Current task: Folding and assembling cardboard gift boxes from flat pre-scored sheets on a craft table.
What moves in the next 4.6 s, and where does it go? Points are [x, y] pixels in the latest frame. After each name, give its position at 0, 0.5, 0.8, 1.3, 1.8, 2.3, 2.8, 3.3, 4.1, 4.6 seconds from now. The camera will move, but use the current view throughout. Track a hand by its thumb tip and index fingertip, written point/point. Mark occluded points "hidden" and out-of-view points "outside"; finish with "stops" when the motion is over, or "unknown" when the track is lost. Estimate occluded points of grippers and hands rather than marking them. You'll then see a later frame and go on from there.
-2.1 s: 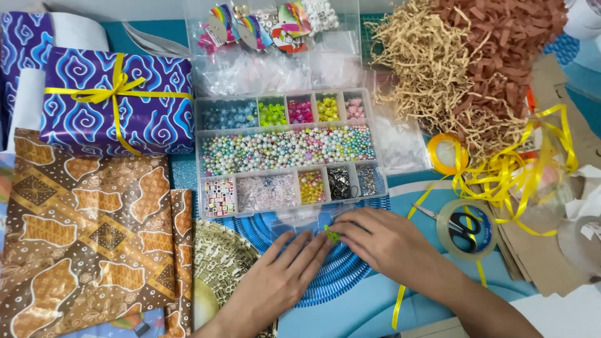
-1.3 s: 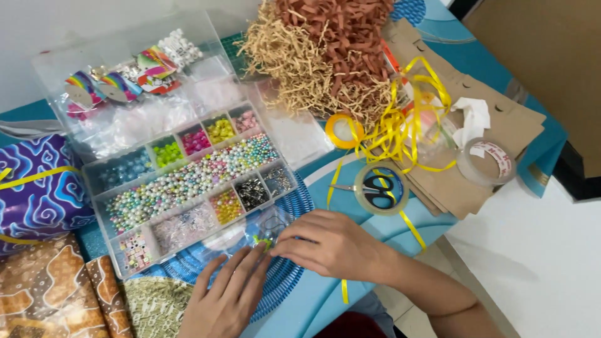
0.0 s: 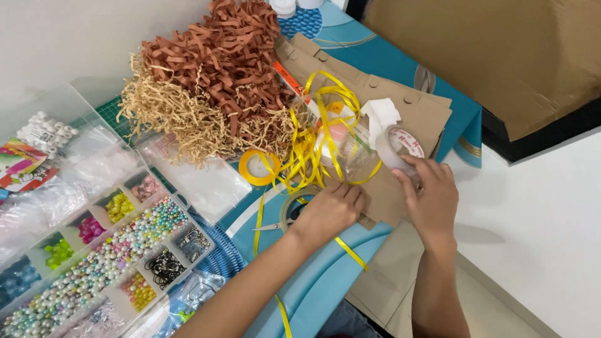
clear tape roll with red-printed core: [401, 149] [340, 131] stops
bunch of flat brown cardboard sheets: [413, 117] [413, 117] [410, 135] [410, 134] [407, 137] [405, 134] [405, 138] [410, 139] [390, 137] [404, 123]
left hand: [351, 199]/[358, 195] [346, 192]/[353, 185] [352, 181]/[355, 172] [353, 178]/[357, 160] [354, 176]/[359, 160] [353, 174]/[359, 160] [352, 177]/[359, 161] [356, 170]/[364, 155] [363, 191]/[345, 161] [326, 142]/[339, 162]
right hand: [393, 169]/[403, 159] [400, 175]/[394, 163] [402, 189]/[407, 182] [399, 185]/[396, 184] [420, 183]/[416, 177] [398, 183]/[420, 158] [390, 167]/[411, 150] [420, 173]/[431, 149] [397, 175]/[391, 140] [411, 164]/[397, 154]

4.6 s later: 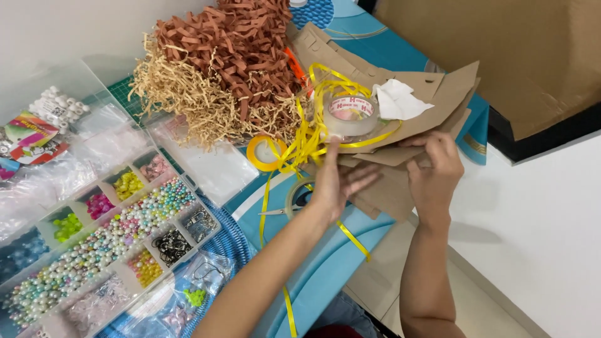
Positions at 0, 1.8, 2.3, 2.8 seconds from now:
pre-scored cardboard box sheet with hole: [418, 148] hidden hidden [141, 282]
bunch of flat brown cardboard sheets: [413, 115] [400, 126] [368, 163] [368, 163]
left hand: [336, 128]/[346, 151] [330, 133]/[321, 128] [302, 155]/[355, 159] outside

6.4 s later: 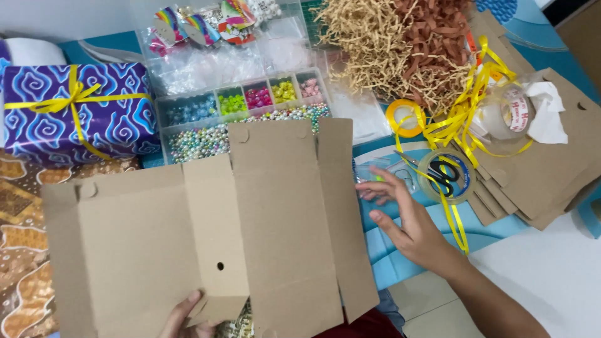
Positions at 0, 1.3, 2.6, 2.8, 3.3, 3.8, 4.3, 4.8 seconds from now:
pre-scored cardboard box sheet with hole: [221, 239] [272, 267] [273, 266] [268, 259] [267, 274] [265, 274] [260, 275] [257, 274]
left hand: [196, 304]/[200, 294] [352, 302]/[325, 251] [346, 283]/[325, 237] [343, 282]/[322, 236] [347, 283]/[323, 242] [349, 275]/[301, 225] [342, 275]/[301, 226] [343, 273]/[311, 232]
right hand: [373, 211]/[372, 169] [383, 235]/[398, 197] [345, 183]/[348, 139] [358, 162]/[355, 132] [323, 216]/[303, 210] [325, 259]/[318, 208] [303, 276]/[287, 212] [355, 293]/[344, 230]

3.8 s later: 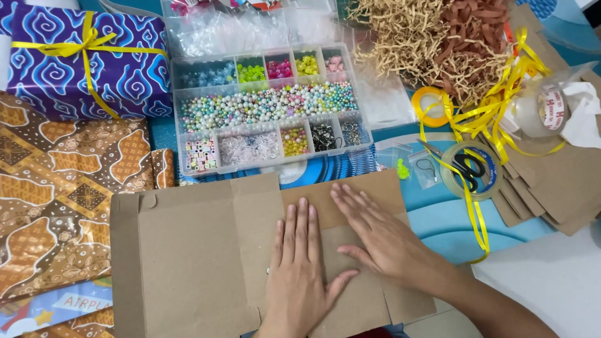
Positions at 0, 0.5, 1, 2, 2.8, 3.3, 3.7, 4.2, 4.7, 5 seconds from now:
pre-scored cardboard box sheet with hole: [270, 258] [266, 258] [262, 257] [257, 250] [259, 252] [263, 246] [261, 244] [263, 247] stops
left hand: [360, 267]/[314, 208] [352, 266]/[313, 210] [353, 265]/[323, 217] [310, 272]/[301, 243] [310, 281]/[325, 259] [331, 287]/[328, 263] [334, 286]/[327, 261] [329, 284]/[328, 262] [323, 276]/[317, 246] [295, 271]/[294, 245]
right hand: [336, 248]/[332, 193] [312, 263]/[300, 193] [364, 287]/[358, 218] [394, 259]/[408, 218] [379, 245]/[374, 234] [346, 281]/[337, 263] [351, 276]/[340, 262] [350, 278]/[338, 262] [351, 273]/[336, 256] [344, 258]/[336, 220]

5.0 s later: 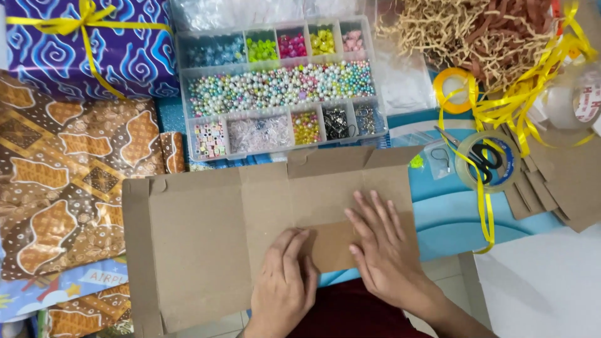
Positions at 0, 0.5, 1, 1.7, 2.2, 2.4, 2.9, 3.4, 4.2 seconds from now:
pre-scored cardboard box sheet with hole: [270, 233] [260, 236] [266, 234] [311, 228] [317, 213] [317, 212] [323, 211] [321, 208] [321, 207]
left hand: [305, 255]/[305, 232] [327, 254]/[312, 226] [283, 313]/[278, 249] [285, 257]/[301, 244] [316, 271]/[307, 245] [315, 273]/[305, 252] [322, 289]/[323, 262] [285, 295]/[285, 271] [291, 291]/[284, 272]
right hand: [352, 244]/[347, 209] [342, 260]/[336, 206] [378, 271]/[380, 229] [377, 241]/[371, 246] [325, 267]/[334, 236] [327, 260]/[336, 222] [334, 254]/[336, 226] [330, 256]/[327, 256] [309, 285]/[287, 271]

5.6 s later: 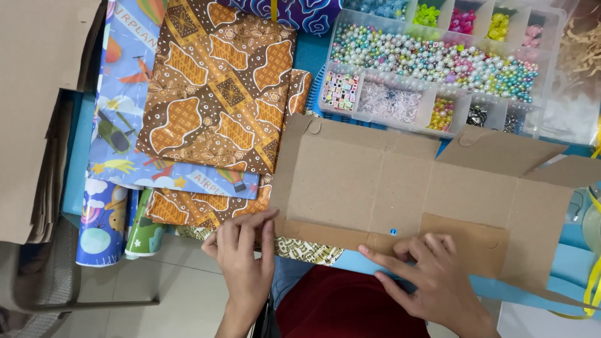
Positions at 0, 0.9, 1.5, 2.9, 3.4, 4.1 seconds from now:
pre-scored cardboard box sheet with hole: [418, 199] [419, 200] [427, 205] [433, 211] [444, 221] [441, 221]
left hand: [267, 221]/[272, 215] [266, 217]/[261, 205] [289, 216]/[284, 184] [291, 231]/[286, 215] [309, 234]/[300, 212] [301, 222]/[283, 189]
right hand: [377, 272]/[364, 248] [379, 269]/[365, 249] [376, 274]/[363, 251] [360, 244]/[312, 232] [334, 247]/[319, 237] [333, 247]/[326, 234]

